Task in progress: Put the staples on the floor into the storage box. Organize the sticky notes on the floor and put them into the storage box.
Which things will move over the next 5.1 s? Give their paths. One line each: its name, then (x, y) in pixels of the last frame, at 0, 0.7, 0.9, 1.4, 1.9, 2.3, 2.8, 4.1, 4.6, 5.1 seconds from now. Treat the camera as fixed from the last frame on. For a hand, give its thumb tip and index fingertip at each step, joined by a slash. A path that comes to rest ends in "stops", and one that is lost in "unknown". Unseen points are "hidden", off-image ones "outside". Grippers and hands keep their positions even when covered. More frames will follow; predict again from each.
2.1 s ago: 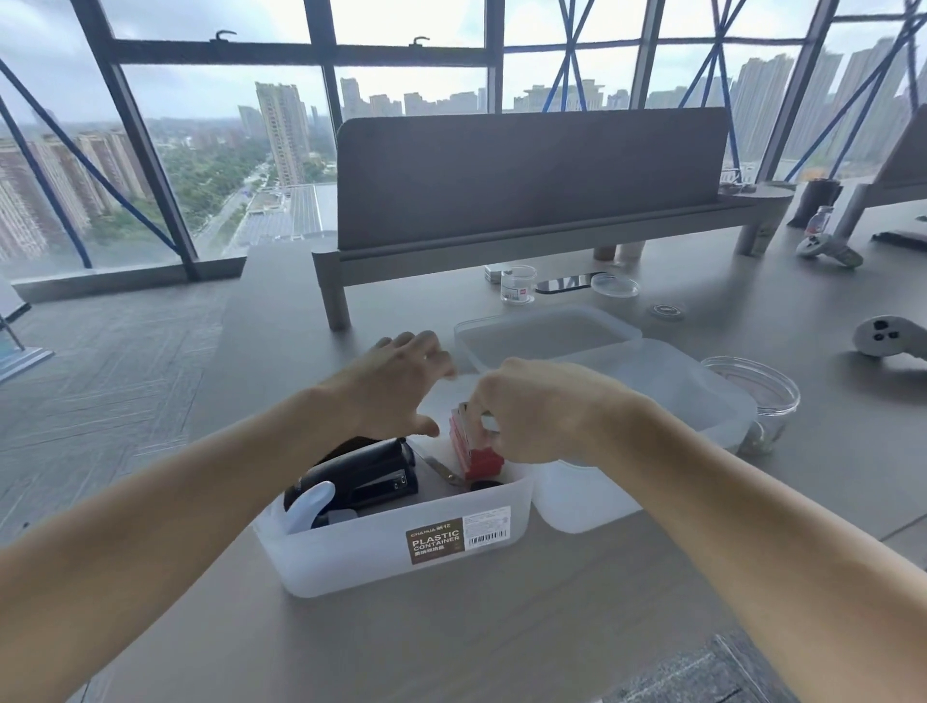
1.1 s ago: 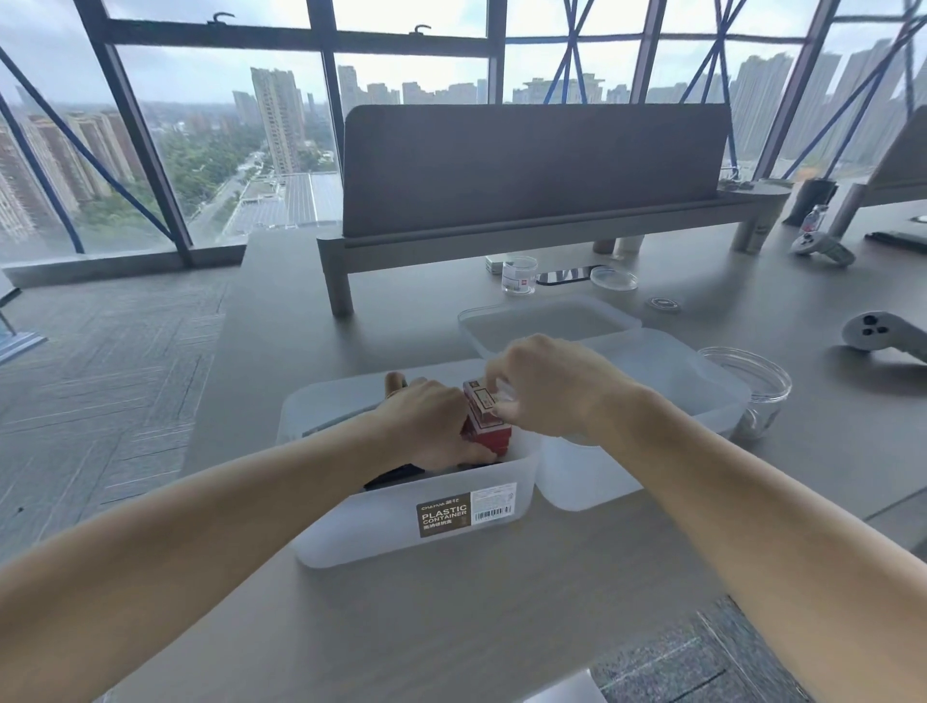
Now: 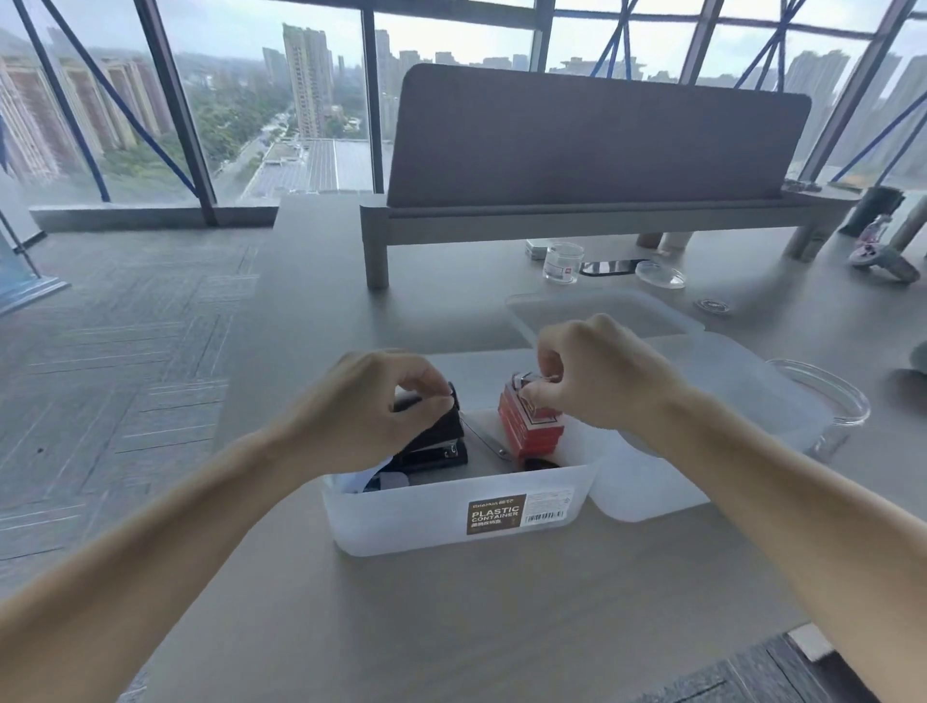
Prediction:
red staple boxes: (530, 416) (528, 416) (529, 416) (581, 500) hidden hidden hidden hidden hidden hidden
left hand: (444, 397)/(452, 401) (448, 409)/(445, 416) (447, 403)/(445, 414) (863, 702)/outside outside outside outside outside outside outside
right hand: (527, 382)/(553, 378) (532, 387)/(521, 366) (533, 388)/(522, 367) (901, 591)/(857, 579) outside outside outside outside outside outside

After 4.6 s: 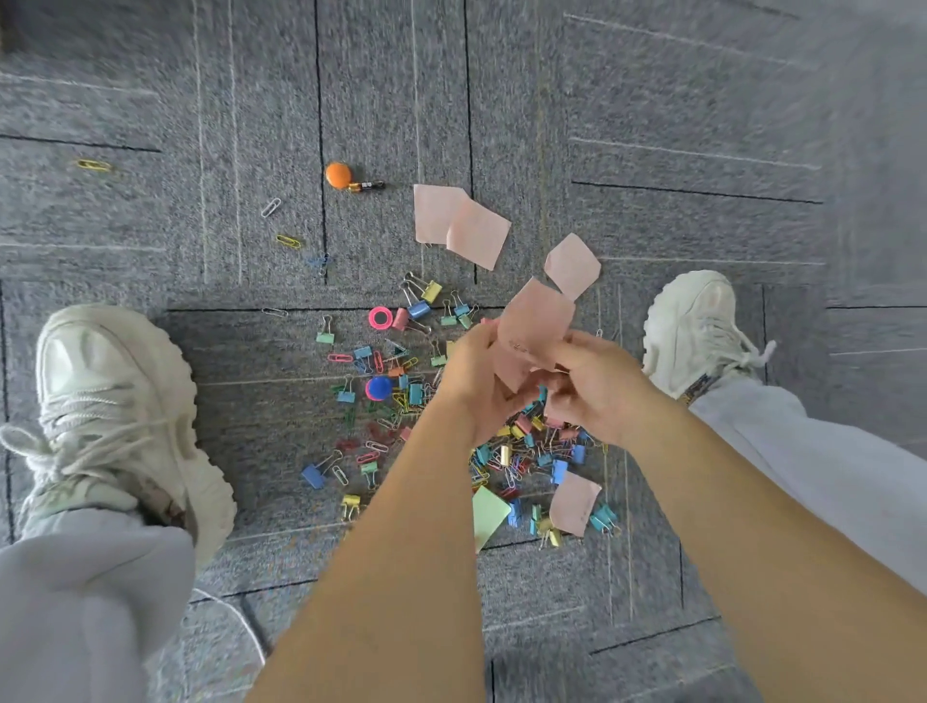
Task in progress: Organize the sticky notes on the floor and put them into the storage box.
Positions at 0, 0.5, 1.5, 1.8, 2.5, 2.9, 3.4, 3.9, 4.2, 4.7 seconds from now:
pink sticky note: (508, 362) (541, 351) (492, 343) (495, 345) (483, 331) (475, 333) (499, 294) (503, 295) (486, 307) (478, 302)
pink sticky note: (535, 320) (572, 320) (499, 337) hidden hidden hidden hidden hidden hidden hidden
pink sticky note: (580, 389) (580, 389) (582, 372) (536, 334) (507, 323) (487, 325) (503, 286) (495, 294) (491, 297) hidden
pink sticky note: (530, 337) (530, 337) (530, 337) (531, 331) (533, 317) (534, 308) (548, 276) (532, 272) (545, 280) (545, 280)
left hand: (500, 334)/(533, 342) (562, 306)/(565, 330) (492, 364)/(508, 293) (521, 281)/(535, 307) (486, 345)/(517, 278) (506, 325)/(487, 289) (529, 290)/(536, 250) (507, 305)/(532, 243) (478, 313)/(520, 261) (529, 273)/(504, 258)
right hand: (525, 345)/(530, 350) (554, 341)/(562, 346) (593, 369)/(590, 378) (560, 334)/(553, 331) (532, 329)/(556, 320) (543, 322)/(552, 328) (542, 304)/(546, 298) (537, 285)/(540, 295) (573, 278)/(578, 268) (564, 281)/(555, 283)

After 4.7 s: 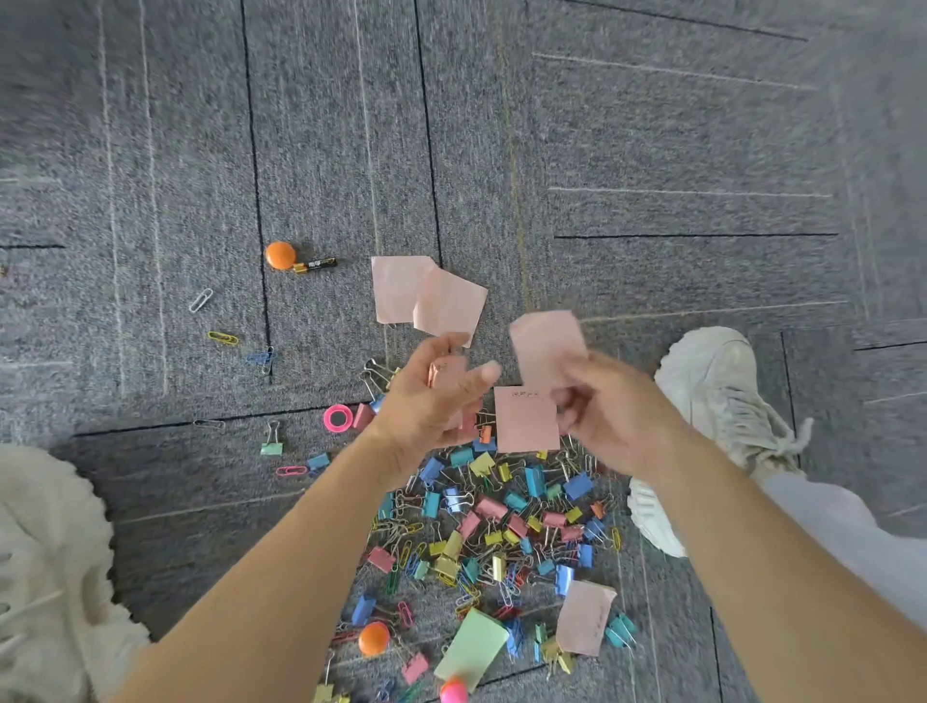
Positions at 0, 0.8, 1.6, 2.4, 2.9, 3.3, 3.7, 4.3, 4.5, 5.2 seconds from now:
pink sticky note: (452, 394) (437, 382) (385, 372) (338, 355) (358, 331) (281, 328) (292, 363) (400, 455) (433, 511) (487, 616)
pink sticky note: (450, 306) (450, 306) (447, 306) (450, 320) (390, 340) (283, 326) hidden hidden hidden hidden
pink sticky note: (400, 288) (400, 288) (400, 288) (400, 288) (400, 288) (399, 288) (388, 290) (400, 455) (433, 512) hidden
pink sticky note: (585, 618) (585, 618) (585, 618) (585, 618) (585, 618) (585, 618) (585, 618) (585, 618) (584, 615) (545, 626)
left hand: (505, 373)/(478, 345) (500, 415)/(462, 346) (404, 385)/(406, 343) (390, 330)/(361, 329) (409, 304)/(404, 303) (308, 327)/(296, 268) (331, 329)/(315, 320) (401, 424)/(415, 420) (467, 503)/(463, 475) (543, 593)/(520, 555)
right hand: (552, 366)/(542, 365) (535, 413)/(541, 432) (469, 310)/(491, 288) (475, 324)/(480, 323) (410, 358)/(422, 360) (414, 287)/(430, 303) (386, 297)/(407, 299) (520, 486)/(569, 516) (576, 589)/(621, 608) (576, 648)/(580, 638)

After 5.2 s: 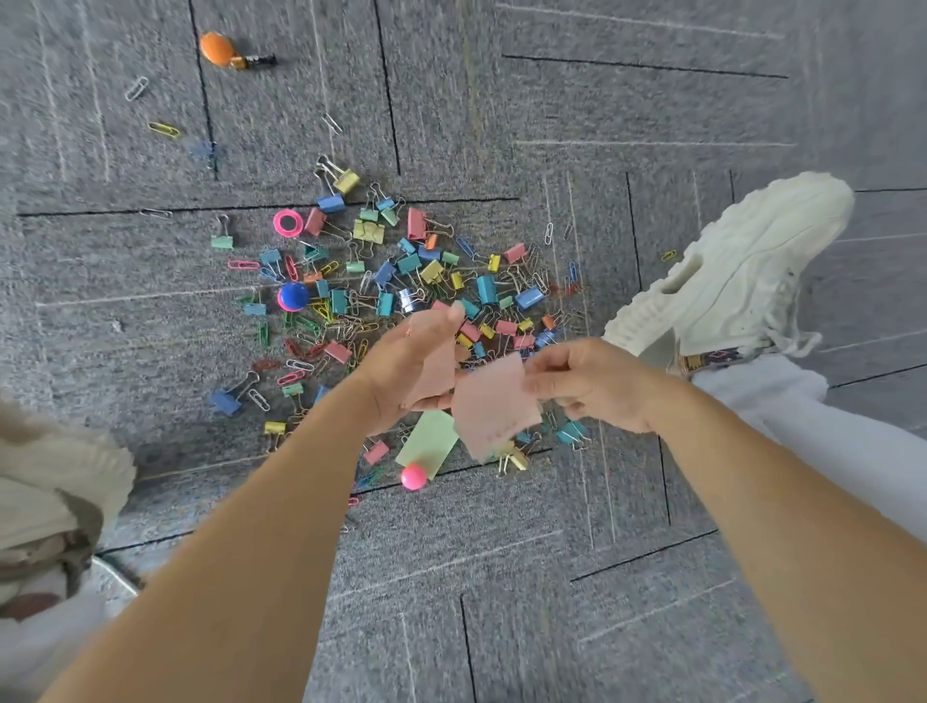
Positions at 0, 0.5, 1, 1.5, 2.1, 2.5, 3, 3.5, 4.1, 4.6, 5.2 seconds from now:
pink sticky note: (432, 362) (404, 346) (368, 341) (380, 343) (362, 301) (253, 156) hidden hidden hidden hidden hidden
pink sticky note: (495, 404) (406, 349) (372, 343) (389, 353) hidden hidden hidden hidden hidden hidden hidden
green sticky note: (429, 442) (429, 442) (426, 438) (386, 311) (375, 296) (265, 151) hidden hidden hidden hidden hidden
left hand: (476, 310)/(467, 329) (423, 320)/(421, 299) (383, 338)/(392, 287) (340, 241)/(412, 288) (375, 304)/(388, 278) (287, 180)/(297, 163) unknown
right hand: (515, 389)/(521, 390) (468, 331)/(474, 363) (438, 430)/(451, 427) (405, 309)/(425, 317) (409, 287)/(416, 294) (333, 120)/(344, 154) unknown

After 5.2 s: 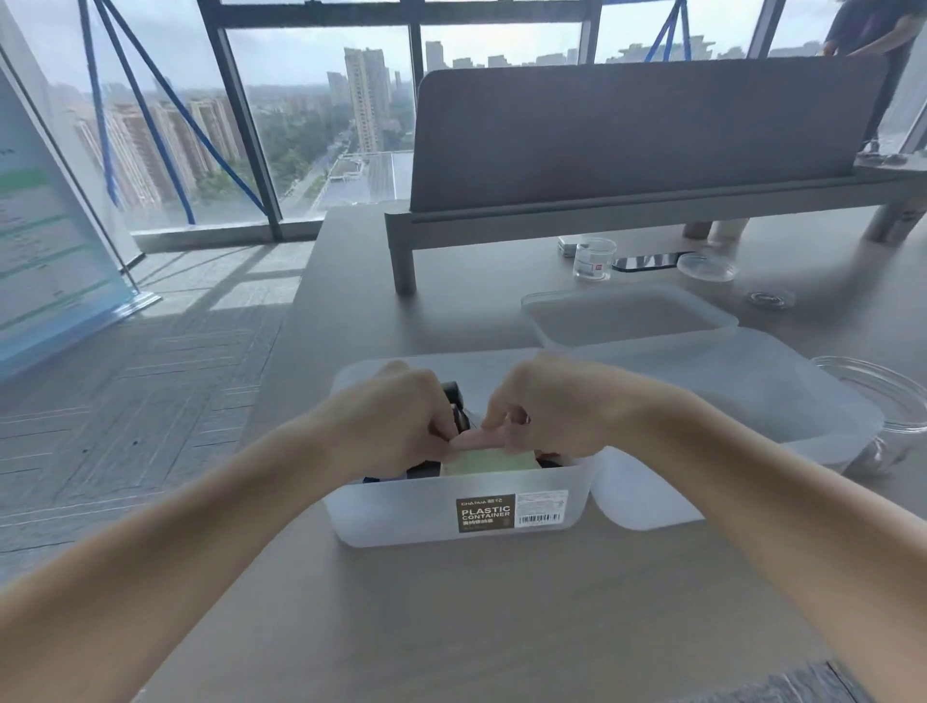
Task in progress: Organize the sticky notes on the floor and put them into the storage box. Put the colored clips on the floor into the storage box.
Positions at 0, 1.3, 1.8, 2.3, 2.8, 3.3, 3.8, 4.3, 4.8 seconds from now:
left hand: (454, 444)/(442, 451) outside outside outside outside outside outside outside outside
right hand: (477, 439)/(501, 443) outside outside outside outside outside outside outside outside

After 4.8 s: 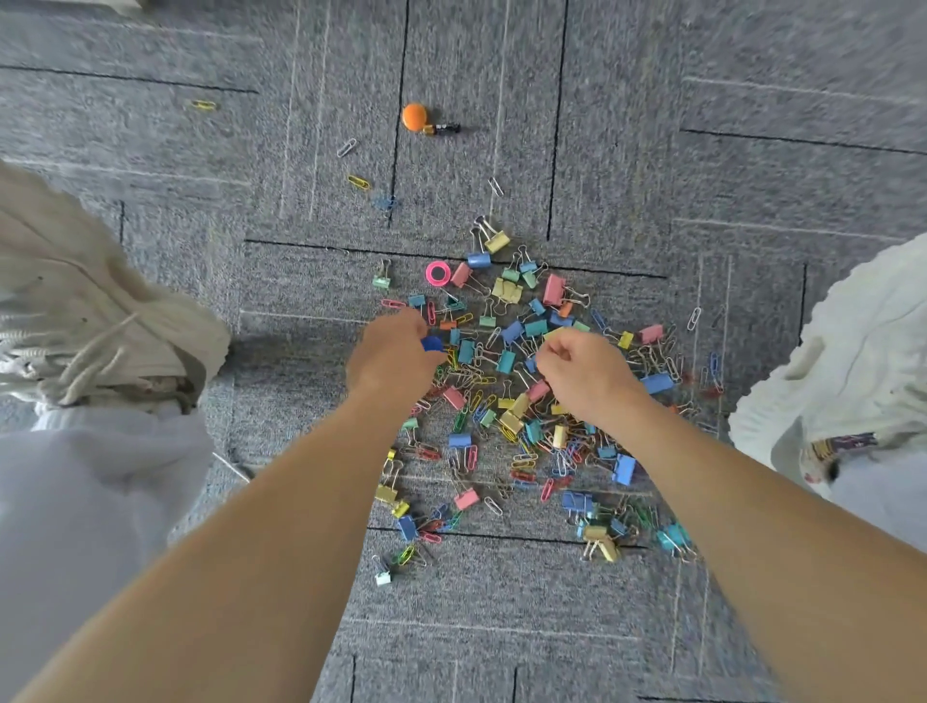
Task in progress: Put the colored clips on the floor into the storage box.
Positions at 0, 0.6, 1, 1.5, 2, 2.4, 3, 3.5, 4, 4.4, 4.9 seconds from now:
pink round magnet: hidden hidden hidden (562, 135) (619, 178) (750, 335) hidden hidden (586, 397) (685, 447) hidden
pink round magnet: (439, 272) (435, 273) (484, 214) (562, 121) (622, 163) (743, 318) hidden hidden hidden hidden hidden
blue round magnet: (432, 344) hidden hidden hidden hidden hidden hidden hidden (339, 423) hidden hidden
left hand: (444, 349)/(423, 331) (390, 235)/(383, 262) (417, 119)/(401, 114) (416, 111)/(403, 116) (436, 126)/(443, 145) (549, 193)/(523, 218) (496, 277)/(499, 282) (488, 278)/(442, 334) (373, 399)/(353, 435) unknown
right hand: (545, 351)/(545, 374) (427, 259)/(443, 240) (445, 219)/(438, 221) (549, 111)/(545, 92) (604, 147)/(584, 133) (739, 315)/(703, 301) (622, 396)/(631, 399) (635, 366)/(620, 400) (571, 355)/(549, 363) unknown

